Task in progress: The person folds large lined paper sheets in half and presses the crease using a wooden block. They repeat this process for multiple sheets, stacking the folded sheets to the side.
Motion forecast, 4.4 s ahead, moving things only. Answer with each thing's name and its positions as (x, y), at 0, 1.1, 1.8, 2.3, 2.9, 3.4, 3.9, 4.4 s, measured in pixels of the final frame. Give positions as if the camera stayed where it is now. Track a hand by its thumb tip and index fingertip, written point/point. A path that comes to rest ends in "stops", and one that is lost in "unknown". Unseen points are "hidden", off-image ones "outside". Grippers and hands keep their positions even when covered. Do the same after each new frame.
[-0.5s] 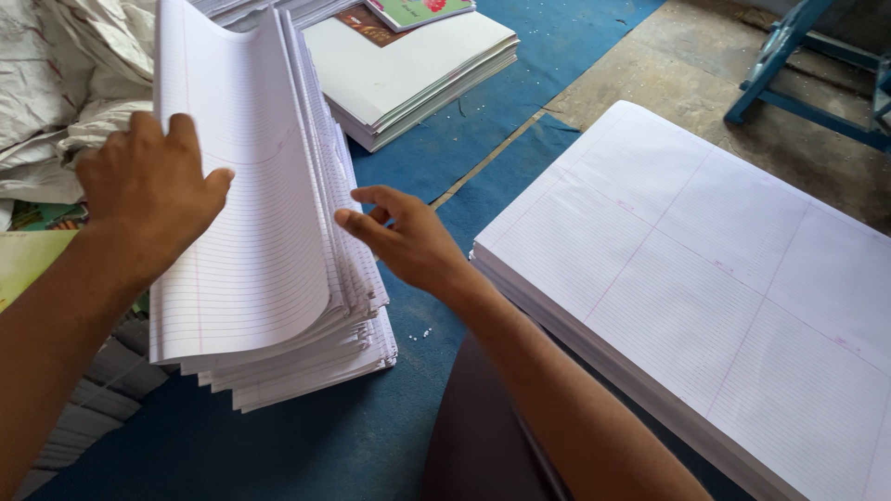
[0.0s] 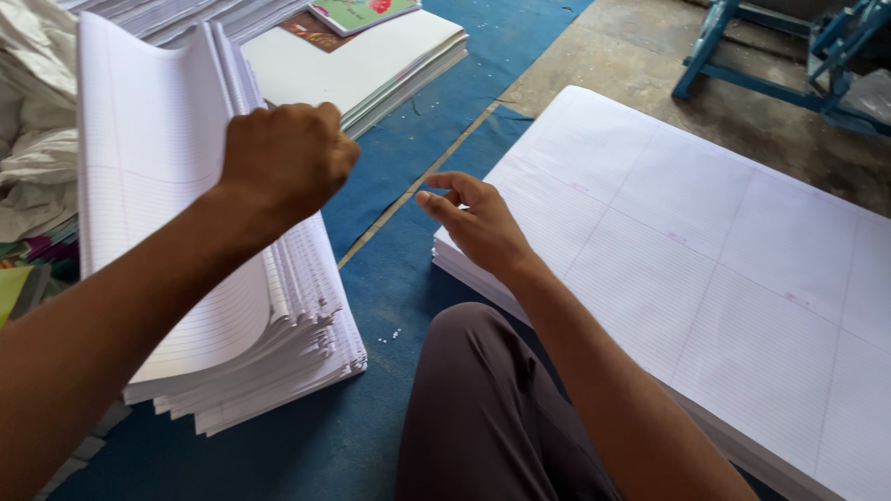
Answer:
left hand: (339, 141)/(316, 157) (642, 262)/(631, 248) (755, 354)/(758, 341) (832, 406)/(840, 397) (827, 415)/(837, 406) (824, 418)/(833, 407) (822, 419)/(830, 408) (836, 420)/(825, 411)
right hand: (421, 195)/(429, 183) (652, 283)/(656, 280) (822, 371)/(831, 367) outside outside outside outside outside

